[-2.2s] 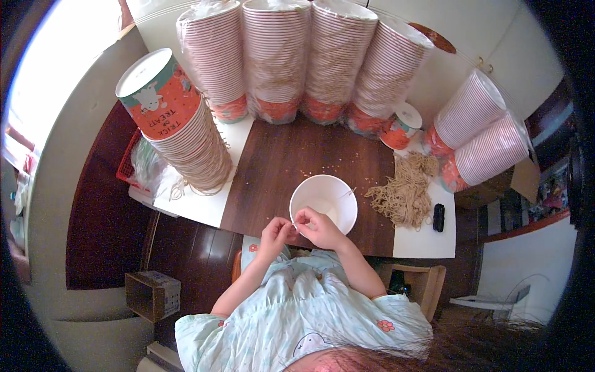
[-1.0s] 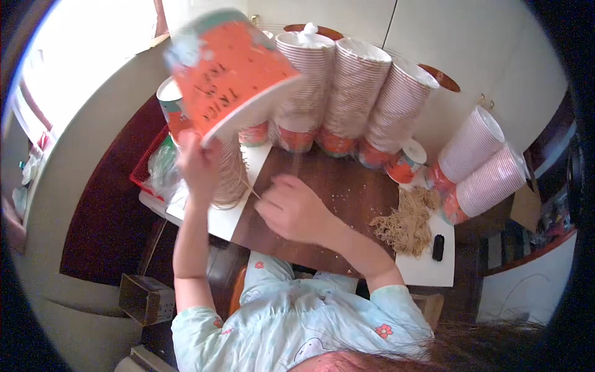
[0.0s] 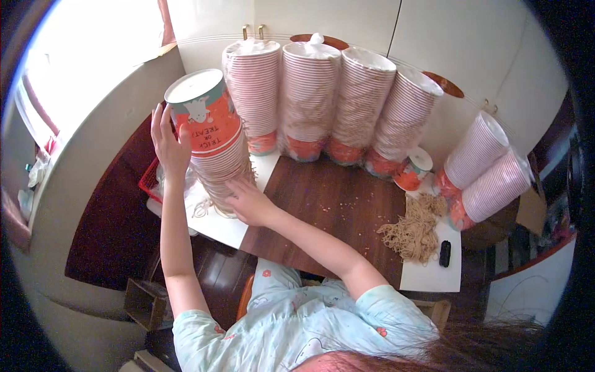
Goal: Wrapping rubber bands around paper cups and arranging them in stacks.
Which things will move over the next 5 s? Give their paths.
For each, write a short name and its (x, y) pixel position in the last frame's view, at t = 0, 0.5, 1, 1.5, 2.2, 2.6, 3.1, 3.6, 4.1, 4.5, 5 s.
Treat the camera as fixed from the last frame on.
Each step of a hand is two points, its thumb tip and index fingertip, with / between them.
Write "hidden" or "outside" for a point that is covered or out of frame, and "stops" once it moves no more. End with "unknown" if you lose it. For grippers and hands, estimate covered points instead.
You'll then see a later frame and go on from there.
orange and green paper bucket: (413, 169) (413, 169) (412, 172) (427, 170) (350, 225) (317, 242) (330, 249) (334, 247) stops
piece of tan twine: hidden hidden hidden hidden hidden hidden hidden (384, 211) (413, 205) (432, 195) (401, 196)
left hand: (179, 125)/(168, 107) (200, 107)/(194, 100) (201, 107)/(194, 100) (203, 114)/(198, 97) (295, 217)/(299, 202) (286, 229)/(286, 225) (306, 228)/(306, 224) (302, 227)/(303, 220) (297, 231)/(298, 227) (295, 231)/(296, 227) (309, 230)/(311, 225)
right hand: (237, 209)/(231, 199) (388, 186)/(390, 177) (418, 174)/(417, 173) (452, 188)/(451, 185) (388, 215)/(380, 210) (355, 239)/(352, 239) (383, 233)/(384, 229) (386, 210)/(386, 208) (416, 204)/(415, 206) (436, 190)/(436, 192) (417, 203)/(418, 201)

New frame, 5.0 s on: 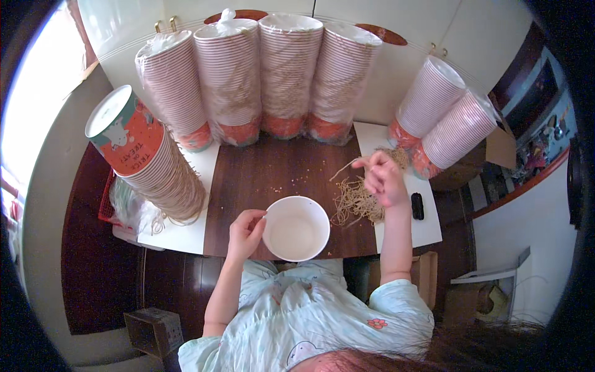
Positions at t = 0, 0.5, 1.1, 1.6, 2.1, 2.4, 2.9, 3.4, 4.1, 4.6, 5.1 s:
piece of tan twine: (351, 164) (315, 200) (315, 204) (294, 226) (276, 243) (300, 225) hidden hidden hidden hidden hidden
left hand: (263, 219)/(263, 214) (290, 237)/(292, 226) (286, 235)/(286, 233) (273, 240)/(267, 237) (275, 245)/(266, 243) (271, 243)/(263, 248) (267, 237)/(262, 244) (270, 238)/(265, 243) stops
right hand: (372, 167)/(373, 165) (327, 206)/(329, 204) (324, 205)/(324, 205) (275, 241)/(270, 228) (281, 245)/(281, 241) (297, 229)/(298, 225) (283, 247)/(284, 244) (282, 249)/(284, 247) (283, 248)/(285, 246) (283, 249)/(284, 246) (282, 246)/(281, 244)

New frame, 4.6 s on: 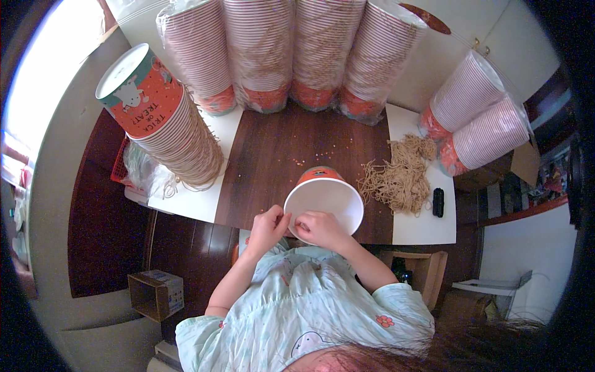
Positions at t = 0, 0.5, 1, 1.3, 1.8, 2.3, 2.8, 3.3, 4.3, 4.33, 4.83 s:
orange and green paper bucket: (324, 206) (322, 204) (320, 191) (321, 185) stops
piece of tan twine: hidden hidden (296, 217) (300, 210) (293, 206) (297, 205) (307, 199) (310, 199) (302, 200) (302, 200) (298, 204)
left hand: (289, 214)/(283, 220) (289, 211)/(283, 217) (284, 204)/(283, 207) (291, 213)/(290, 207) (273, 204)/(272, 207) (289, 191)/(291, 192) (294, 189)/(301, 184) (306, 202)/(307, 197) (297, 195)/(296, 195) stops
right hand: (298, 227)/(300, 224) (298, 224)/(296, 221) (299, 225)/(297, 213) (300, 216)/(298, 204) (308, 214)/(306, 201) (302, 214)/(307, 207) (311, 204)/(311, 199) (319, 196)/(315, 194) (309, 199)/(310, 196) (310, 198)/(311, 196) (300, 210)/(303, 205)

